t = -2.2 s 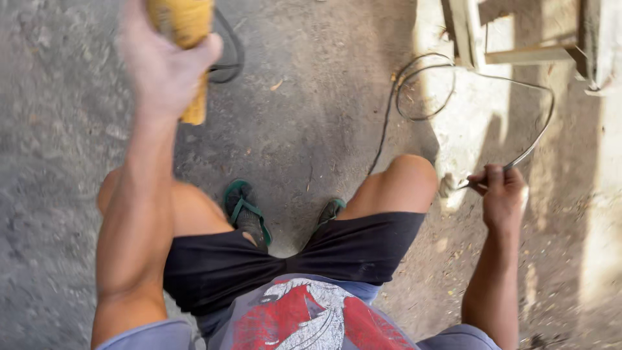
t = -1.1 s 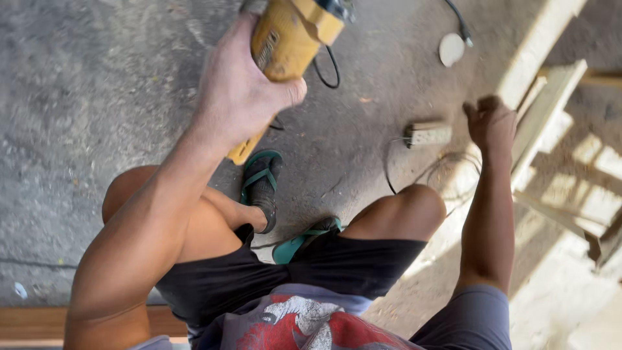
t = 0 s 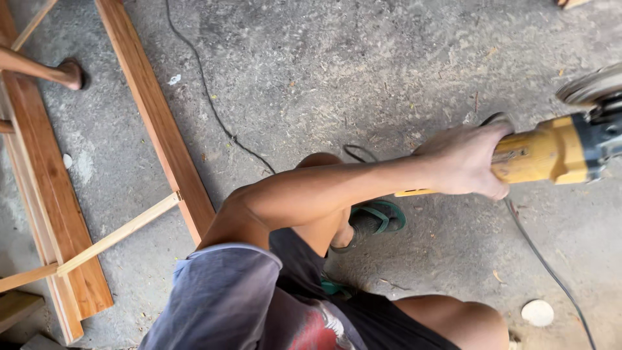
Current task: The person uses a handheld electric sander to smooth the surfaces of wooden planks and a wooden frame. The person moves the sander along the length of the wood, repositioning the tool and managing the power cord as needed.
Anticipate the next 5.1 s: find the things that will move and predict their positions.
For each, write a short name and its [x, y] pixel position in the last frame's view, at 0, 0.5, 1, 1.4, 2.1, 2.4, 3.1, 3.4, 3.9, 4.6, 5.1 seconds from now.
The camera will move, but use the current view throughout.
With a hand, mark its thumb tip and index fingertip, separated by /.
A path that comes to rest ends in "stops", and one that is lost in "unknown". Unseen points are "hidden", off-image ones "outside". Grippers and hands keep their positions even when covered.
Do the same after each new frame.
yellow electric sander: [544, 154] [551, 165] [584, 160] [489, 161] [467, 164] [467, 162] [463, 162] [449, 159] [410, 159] [530, 179] outside
black sander power cord: [549, 267] [592, 292] outside [547, 254] [539, 255] [540, 254] [549, 261] [531, 253] [514, 255] outside outside
left hand: [502, 199]/[506, 148] [573, 182]/[593, 159] [564, 191]/[602, 160] [506, 164]/[509, 155] [489, 162]/[489, 147] [487, 162]/[488, 147] [484, 163]/[484, 151] [465, 159]/[467, 145] [429, 148]/[434, 140] [518, 208]/[530, 185] outside
right hand: [593, 286]/[604, 298] outside outside outside outside outside outside outside outside outside outside

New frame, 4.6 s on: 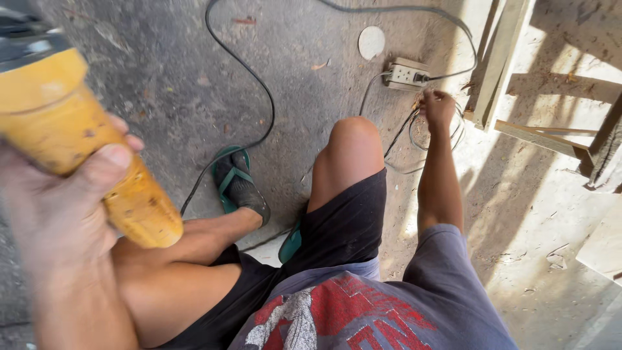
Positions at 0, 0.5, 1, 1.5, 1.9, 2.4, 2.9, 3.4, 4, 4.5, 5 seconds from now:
yellow electric sander: [68, 131] outside hidden hidden hidden hidden hidden hidden hidden hidden hidden
black sander power cord: [248, 68] [248, 68] [248, 68] outside [390, 39] [292, 3] outside outside hidden hidden hidden
left hand: [126, 151]/[94, 119] [318, 42]/outside unknown
right hand: [426, 91]/[428, 91] [380, 186]/[379, 181] [427, 344]/[435, 317] unknown

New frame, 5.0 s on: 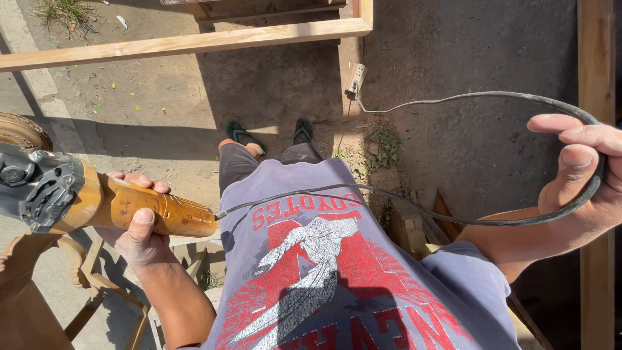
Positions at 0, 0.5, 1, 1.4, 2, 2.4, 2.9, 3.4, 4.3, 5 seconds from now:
yellow electric sander: [97, 199] outside outside outside outside outside outside outside outside outside
black sander power cord: [583, 190] [336, 141] [327, 83] stops
left hand: [148, 212]/[117, 181] [3, 206]/outside [2, 156]/outside outside outside outside outside outside outside outside
right hand: [558, 133]/[550, 127] [342, 132]/[347, 117] [31, 180]/[19, 139] outside outside outside outside outside outside outside

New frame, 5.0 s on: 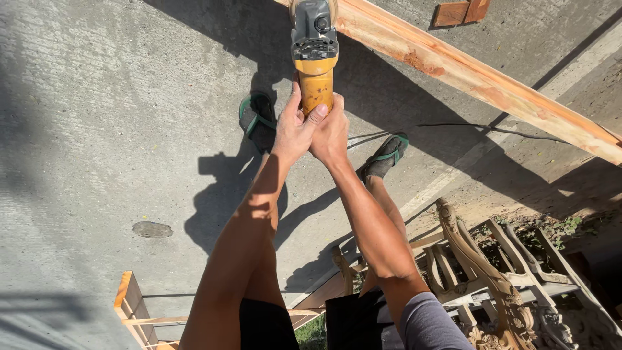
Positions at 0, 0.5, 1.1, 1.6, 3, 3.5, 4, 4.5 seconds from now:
yellow electric sander: [315, 66] [356, 90] [372, 103] [368, 97] [300, 55] [434, 122] [442, 119] [539, 168]
left hand: [323, 107]/[303, 74] [362, 128]/[347, 96] [378, 141]/[359, 107] [376, 138]/[361, 108] [315, 95]/[295, 64] [434, 156]/[416, 123] [449, 154]/[429, 123] [536, 196]/[520, 161]
right hand: [301, 107]/[327, 95] [340, 126]/[359, 115] [352, 139]/[372, 130] [361, 130]/[372, 124] [294, 102]/[317, 88] [416, 152]/[428, 143] [438, 153]/[443, 142] [516, 189]/[524, 182]

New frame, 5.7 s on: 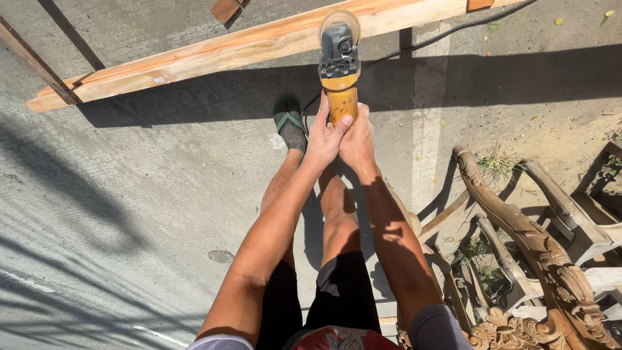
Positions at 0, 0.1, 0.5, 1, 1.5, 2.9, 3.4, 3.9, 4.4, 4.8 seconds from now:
yellow electric sander: [339, 82] [300, 86] [461, 103] [510, 53] [583, 53] [563, 41] outside outside outside outside
left hand: [351, 114]/[327, 83] [317, 121]/[300, 95] [469, 151]/[440, 105] [527, 96]/[489, 61] [601, 97]/[551, 60] [596, 90]/[548, 59] outside outside outside outside
right hand: [327, 118]/[349, 102] [313, 119]/[323, 107] [435, 150]/[459, 133] [495, 99]/[511, 79] [557, 102]/[578, 81] [569, 91]/[569, 76] outside outside outside outside

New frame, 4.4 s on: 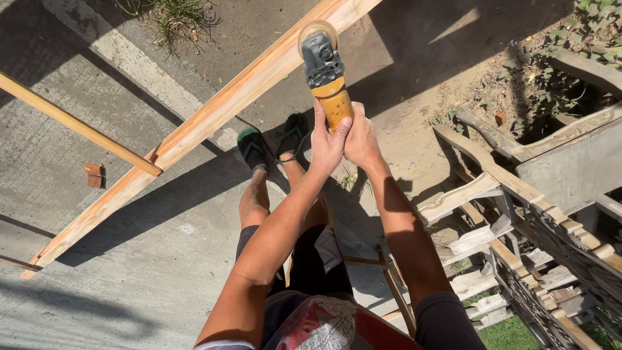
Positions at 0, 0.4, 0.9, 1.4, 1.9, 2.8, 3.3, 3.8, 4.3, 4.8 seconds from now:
yellow electric sander: [328, 87] [301, 96] [442, 6] outside outside outside outside outside outside outside
left hand: [348, 120]/[318, 94] [327, 127]/[302, 105] [476, 49]/[433, 22] outside outside outside outside outside outside outside
right hand: [340, 117]/[350, 103] [326, 125]/[334, 111] [466, 50]/[468, 36] outside outside outside outside outside outside outside

